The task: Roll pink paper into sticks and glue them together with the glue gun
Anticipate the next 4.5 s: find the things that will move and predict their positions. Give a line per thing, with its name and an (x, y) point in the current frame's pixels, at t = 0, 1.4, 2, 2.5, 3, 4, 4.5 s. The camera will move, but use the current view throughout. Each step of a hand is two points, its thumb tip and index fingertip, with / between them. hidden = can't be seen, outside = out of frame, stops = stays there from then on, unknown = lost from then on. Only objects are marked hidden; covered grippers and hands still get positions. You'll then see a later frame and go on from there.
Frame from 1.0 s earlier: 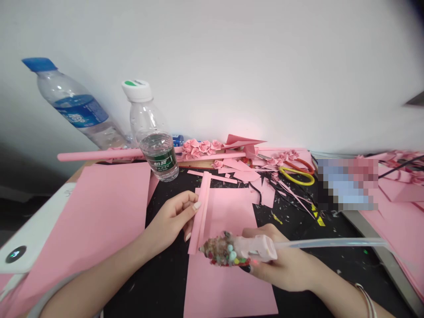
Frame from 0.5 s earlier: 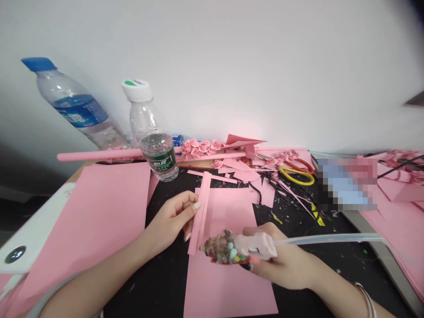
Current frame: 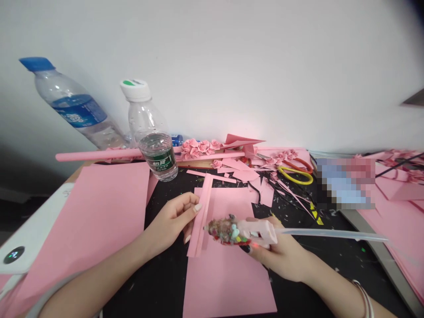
pink hot glue gun: (248, 232) (246, 246) (250, 240) (251, 225) (248, 234) (251, 226) (254, 219)
right hand: (246, 243)/(253, 253) (247, 255)/(256, 263) (247, 251)/(256, 260) (247, 235)/(261, 250) (247, 246)/(251, 254) (247, 236)/(262, 250) (250, 231)/(264, 245)

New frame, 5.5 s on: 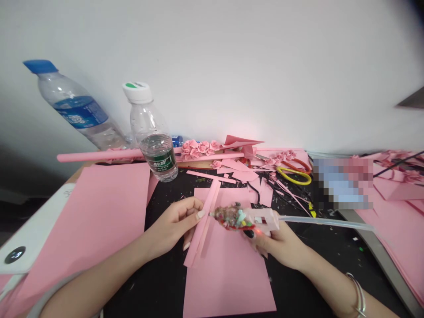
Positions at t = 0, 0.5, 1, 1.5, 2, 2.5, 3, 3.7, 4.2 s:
pink hot glue gun: (252, 219) (255, 214) (259, 205) (262, 204) (271, 179) (274, 179) (278, 186) stops
rolled pink paper stick: (203, 223) (204, 224) (203, 228) (202, 229) (203, 229) (202, 251) (198, 247) (193, 218) (192, 205)
left hand: (206, 211)/(202, 220) (206, 212)/(202, 221) (207, 217)/(201, 225) (207, 216)/(202, 225) (206, 215)/(201, 225) (210, 237)/(202, 246) (202, 238)/(201, 249) (195, 208)/(195, 220) (192, 197)/(194, 204)
right hand: (249, 231)/(257, 243) (252, 224)/(254, 234) (252, 213)/(255, 223) (255, 212)/(259, 225) (272, 193)/(276, 177) (279, 188)/(287, 169) (230, 226)/(222, 228) (244, 198)/(237, 195) (238, 208)/(232, 190)

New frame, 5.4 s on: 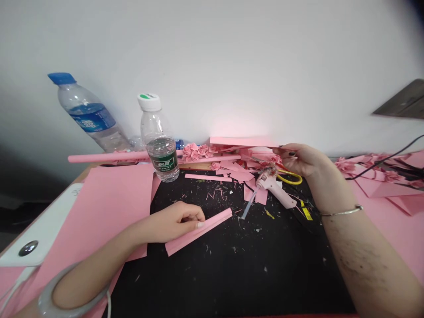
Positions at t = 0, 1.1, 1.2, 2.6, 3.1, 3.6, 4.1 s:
rolled pink paper stick: (199, 231) (205, 220) stops
left hand: (203, 223)/(199, 230) (205, 214)/(200, 223) (205, 214)/(200, 223) (197, 232)/(201, 220) (191, 254)/(203, 227) (199, 250)/(209, 226) (182, 243)/(194, 225)

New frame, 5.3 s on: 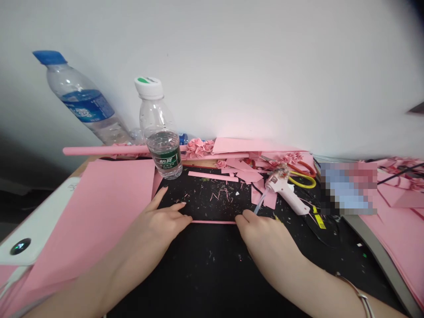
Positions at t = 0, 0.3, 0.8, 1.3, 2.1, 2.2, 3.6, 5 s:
rolled pink paper stick: (211, 222) (211, 221) (219, 205) (217, 210) (215, 215) (215, 215) (212, 212) (209, 214)
left hand: (169, 223)/(192, 226) (173, 218)/(193, 223) (198, 206)/(196, 185) (229, 217)/(227, 217) (213, 199)/(226, 218) (210, 196)/(225, 215) (199, 189)/(212, 207) (220, 212)/(214, 242)
right hand: (258, 230)/(245, 234) (235, 225)/(237, 231) (254, 216)/(251, 221) (242, 225)/(238, 230) (235, 235)/(225, 241) (234, 235)/(224, 241) (234, 238)/(231, 242) (234, 236)/(240, 248)

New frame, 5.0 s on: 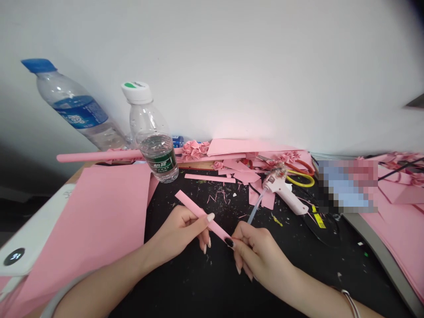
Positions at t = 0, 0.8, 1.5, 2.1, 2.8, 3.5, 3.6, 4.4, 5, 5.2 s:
rolled pink paper stick: (205, 217) (205, 217) (204, 217) (203, 215) (202, 215) (205, 223) stops
left hand: (215, 215)/(210, 245) (214, 213)/(209, 243) (213, 214)/(209, 244) (210, 209)/(207, 237) (209, 207)/(207, 236) (216, 224)/(216, 238) (213, 220)/(216, 231) (195, 199)/(212, 220) (190, 194)/(209, 214) (205, 206)/(219, 227)
right hand: (230, 238)/(237, 251) (230, 242)/(236, 254) (230, 239)/(233, 253) (232, 238)/(224, 247) (232, 241)/(223, 245) (226, 251)/(234, 264) (226, 251)/(233, 266) (227, 251)/(232, 267) stops

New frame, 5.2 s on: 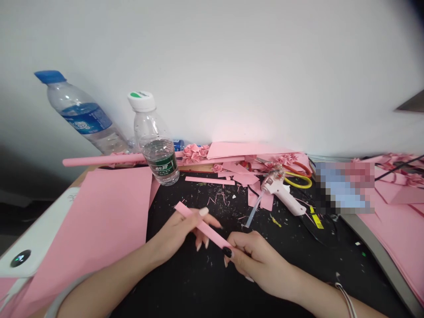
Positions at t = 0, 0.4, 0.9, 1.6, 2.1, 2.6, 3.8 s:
pink hot glue gun: (278, 188) (278, 188) (278, 188) (277, 184) (281, 183) (253, 217) (253, 212)
rolled pink paper stick: (204, 227) (203, 228) (202, 226) (192, 214) (191, 214) (200, 223) (203, 219)
left hand: (205, 208)/(218, 228) (218, 222)/(230, 236) (220, 226)/(233, 233) (201, 205)/(216, 214) (205, 207)/(211, 202) (211, 210)/(212, 223) (210, 213)/(218, 212)
right hand: (227, 248)/(230, 268) (227, 251)/(231, 268) (225, 251)/(224, 267) (281, 196)/(283, 181) (283, 197)/(279, 194) (248, 228)/(255, 234) (247, 221)/(255, 234)

